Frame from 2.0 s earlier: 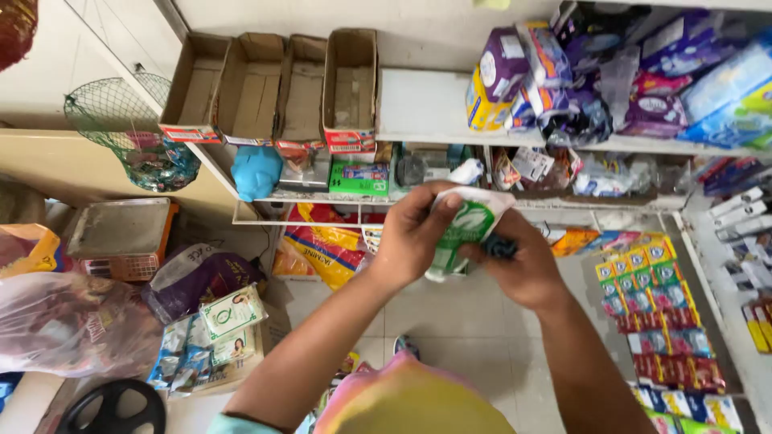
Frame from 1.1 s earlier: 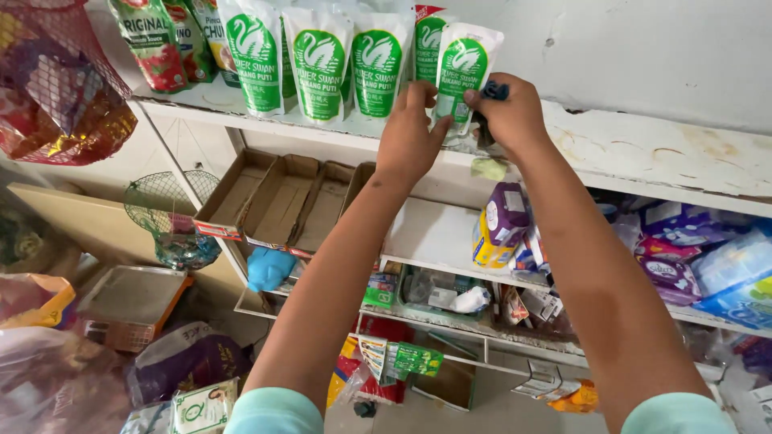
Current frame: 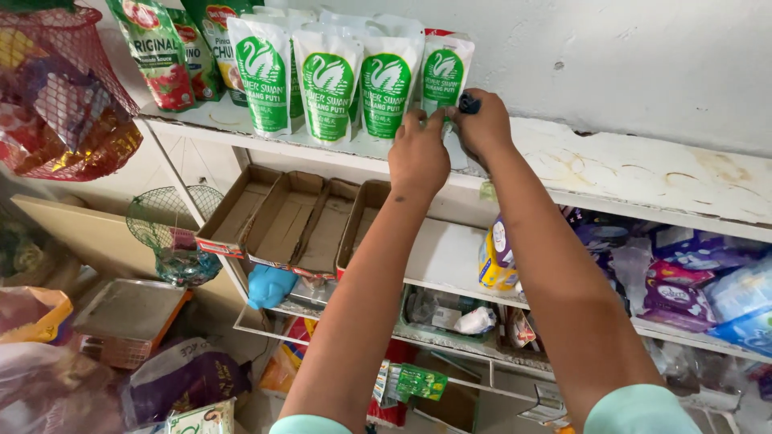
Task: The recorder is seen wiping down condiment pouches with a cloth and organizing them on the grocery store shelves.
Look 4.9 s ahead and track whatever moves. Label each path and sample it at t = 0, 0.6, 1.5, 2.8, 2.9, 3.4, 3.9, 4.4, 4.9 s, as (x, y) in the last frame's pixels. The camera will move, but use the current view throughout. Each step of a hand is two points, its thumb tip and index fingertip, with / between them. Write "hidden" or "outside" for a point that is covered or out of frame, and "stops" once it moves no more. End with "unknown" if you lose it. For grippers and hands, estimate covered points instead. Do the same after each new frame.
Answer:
dark blue cloth: (468, 105) (465, 107) (456, 113) (453, 109) (452, 109) (452, 105) (446, 112) (451, 106) (445, 108)
green vinegar pouch with red corner: (434, 35) (434, 35) (434, 35) (423, 82) (421, 81) (424, 84) (423, 77) stops
left hand: (435, 142)/(442, 109) (432, 144)/(438, 111) (432, 143)/(434, 118) (434, 134)/(415, 110) (437, 126)/(408, 105) (415, 131)/(405, 109) (424, 119)/(402, 99) (415, 130)/(412, 115) (417, 128)/(412, 108)
right hand: (447, 112)/(452, 110) (453, 118)/(458, 103) (454, 121)/(454, 110) (447, 121)/(440, 104) (442, 125)/(438, 106) (441, 121)/(445, 92) (426, 121)/(439, 105) (437, 112)/(437, 97) (433, 124)/(434, 96)

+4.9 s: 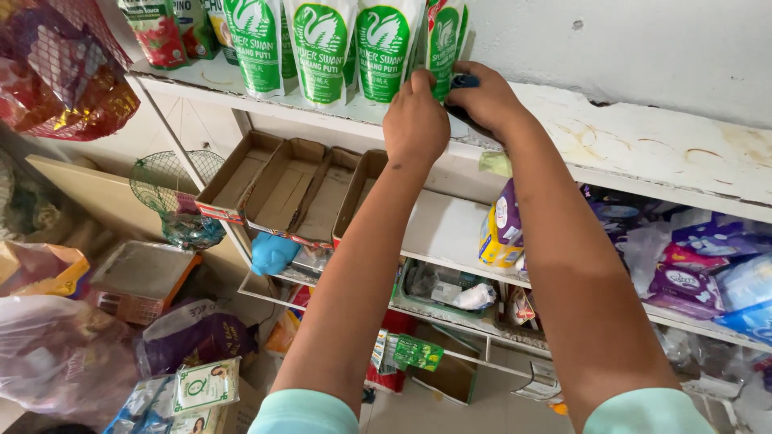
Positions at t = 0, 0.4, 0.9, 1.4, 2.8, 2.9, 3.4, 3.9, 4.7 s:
dark blue cloth: (464, 82) (468, 79) (469, 83) (468, 85) (469, 88) (465, 91) (472, 86) (480, 81) (392, 289)
left hand: (432, 102)/(428, 80) (434, 102)/(426, 72) (432, 104)/(427, 70) (432, 111)/(433, 62) (440, 112)/(450, 83) (439, 113)/(449, 83) (440, 112)/(445, 85) (447, 107)/(451, 98) (380, 288)/(374, 261)
right hand: (450, 99)/(453, 68) (453, 92)/(463, 82) (450, 94)/(464, 88) (451, 95)/(465, 92) (461, 94)/(470, 80) (461, 97)/(461, 80) (463, 97)/(476, 71) (475, 85)/(488, 69) (407, 296)/(401, 262)

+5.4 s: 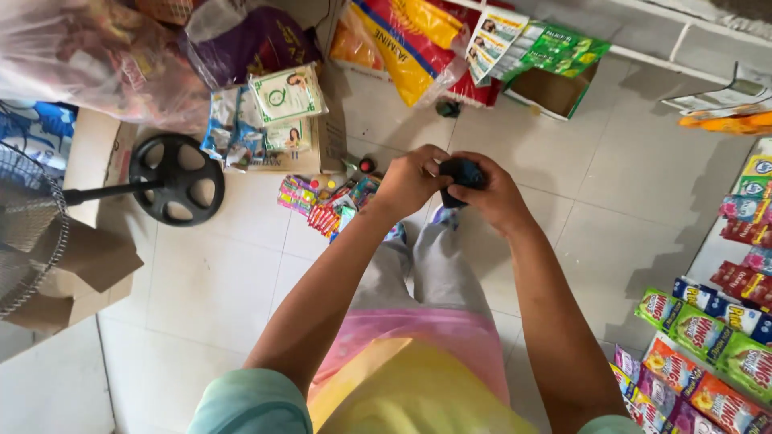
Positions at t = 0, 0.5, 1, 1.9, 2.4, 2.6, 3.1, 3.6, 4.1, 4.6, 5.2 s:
dark blue cloth: (461, 178) (435, 209) (394, 216) (404, 191) (419, 181) (441, 193) (520, 266) (617, 432) outside outside outside
green vinegar pouch with red corner: hidden hidden hidden hidden (403, 193) (413, 204) (490, 248) (635, 324) (648, 392) (608, 427) outside
left hand: (447, 181)/(442, 157) (412, 213)/(422, 196) (374, 216)/(378, 209) (392, 200)/(384, 195) (398, 187)/(401, 177) (411, 188)/(413, 179) (496, 223)/(500, 217) (626, 310)/(638, 296) (647, 370)/(669, 364) (622, 409)/(646, 410) outside
right hand: (451, 192)/(453, 157) (429, 217)/(426, 196) (392, 219)/(387, 204) (405, 196)/(397, 188) (415, 189)/(410, 169) (436, 196)/(439, 176) (479, 268)/(531, 239) (585, 414)/(627, 409) outside outside outside

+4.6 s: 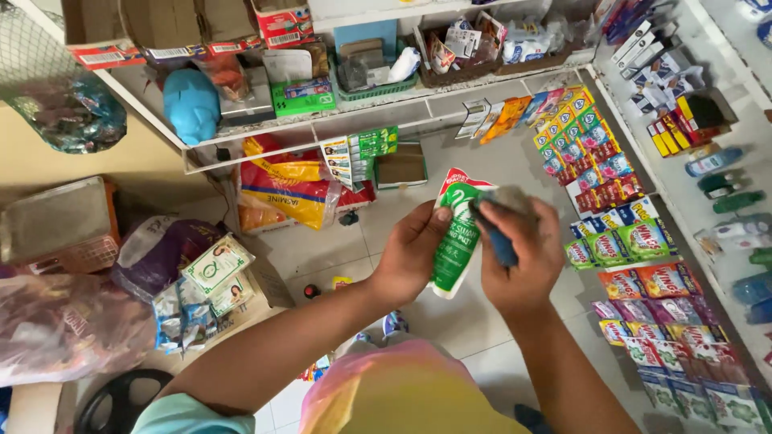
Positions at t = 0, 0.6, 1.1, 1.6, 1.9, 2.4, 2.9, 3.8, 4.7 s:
dark blue cloth: (497, 227) (455, 285) (454, 308) (474, 272) (491, 274) (460, 307) (457, 308) (500, 263) (464, 288)
green vinegar pouch with red corner: (457, 231) (456, 234) (461, 229) (464, 222) (480, 252) (476, 241) (480, 241) (476, 268) (472, 237)
left hand: (447, 214)/(466, 212) (429, 223)/(455, 221) (437, 215)/(466, 220) (437, 216)/(467, 210) (454, 235)/(485, 234) (447, 223)/(483, 221) (451, 224)/(485, 225) (460, 245)/(490, 238) (448, 214)/(478, 218)
right hand: (480, 221)/(485, 205) (453, 272)/(455, 253) (449, 305)/(449, 274) (462, 266)/(481, 235) (480, 270)/(481, 240) (455, 295)/(460, 269) (451, 297)/(454, 270) (496, 258)/(503, 228) (457, 277)/(464, 247)

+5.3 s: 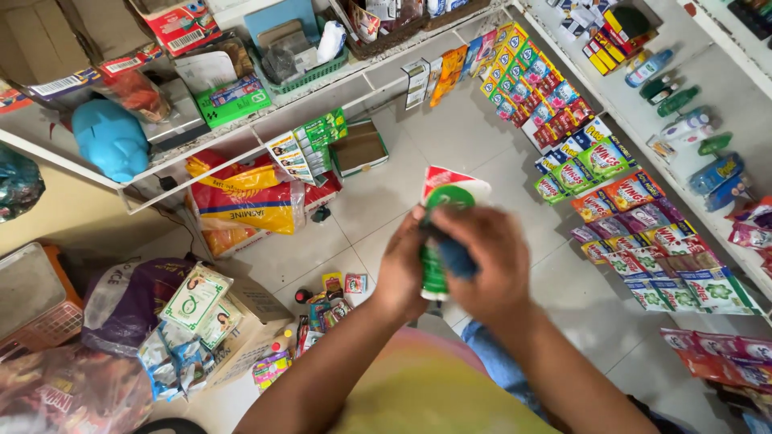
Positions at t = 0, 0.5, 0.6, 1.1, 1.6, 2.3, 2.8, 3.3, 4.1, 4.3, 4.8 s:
dark blue cloth: (449, 247) (478, 229) (481, 217) (448, 267) (426, 296) (430, 292) (430, 295) (449, 229) (437, 282) (415, 316) (432, 279)
green vinegar pouch with red corner: (444, 225) (453, 253) (454, 253) (442, 232) (419, 223) (425, 228) (427, 225) (437, 256) (438, 236) (417, 225) (435, 238)
left hand: (420, 208)/(450, 211) (431, 226)/(460, 224) (434, 223)/(466, 224) (409, 216)/(451, 216) (379, 204)/(425, 204) (395, 209)/(453, 211) (393, 207)/(445, 213) (409, 220)/(462, 224) (409, 218)/(460, 226) (379, 200)/(436, 203) (403, 218)/(457, 227)
right hand: (439, 244)/(440, 214) (471, 224)/(469, 197) (468, 215)/(476, 182) (454, 267)/(436, 235) (439, 299)/(409, 266) (437, 294)/(407, 270) (440, 300)/(407, 271) (446, 234)/(435, 199) (448, 291)/(423, 251) (415, 316)/(397, 296) (445, 284)/(416, 247)

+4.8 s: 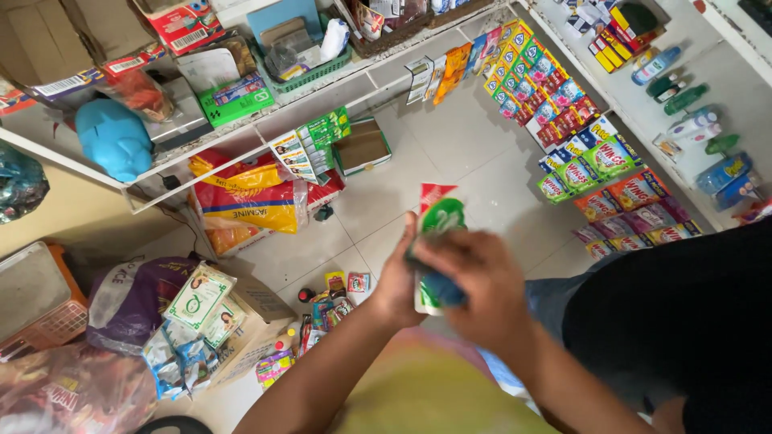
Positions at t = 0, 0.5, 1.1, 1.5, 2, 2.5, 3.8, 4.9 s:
dark blue cloth: (437, 280) (474, 234) (483, 231) (439, 291) (511, 224) (508, 247) (541, 301) (621, 393)
green vinegar pouch with red corner: (439, 237) (454, 279) (460, 283) (439, 241) (456, 272) (446, 281) (495, 329) (560, 411)
left hand: (407, 217)/(462, 227) (432, 236)/(481, 249) (435, 242)/(482, 269) (408, 219)/(459, 232) (419, 233)/(480, 257) (450, 288)/(474, 274) (493, 331)/(519, 299) (562, 390)/(578, 367)
right hand: (449, 285)/(421, 247) (464, 233)/(464, 203) (478, 231)/(475, 200) (444, 292)/(423, 262) (505, 218)/(506, 192) (487, 242)/(493, 221) (527, 301)/(530, 275) (595, 390)/(613, 372)

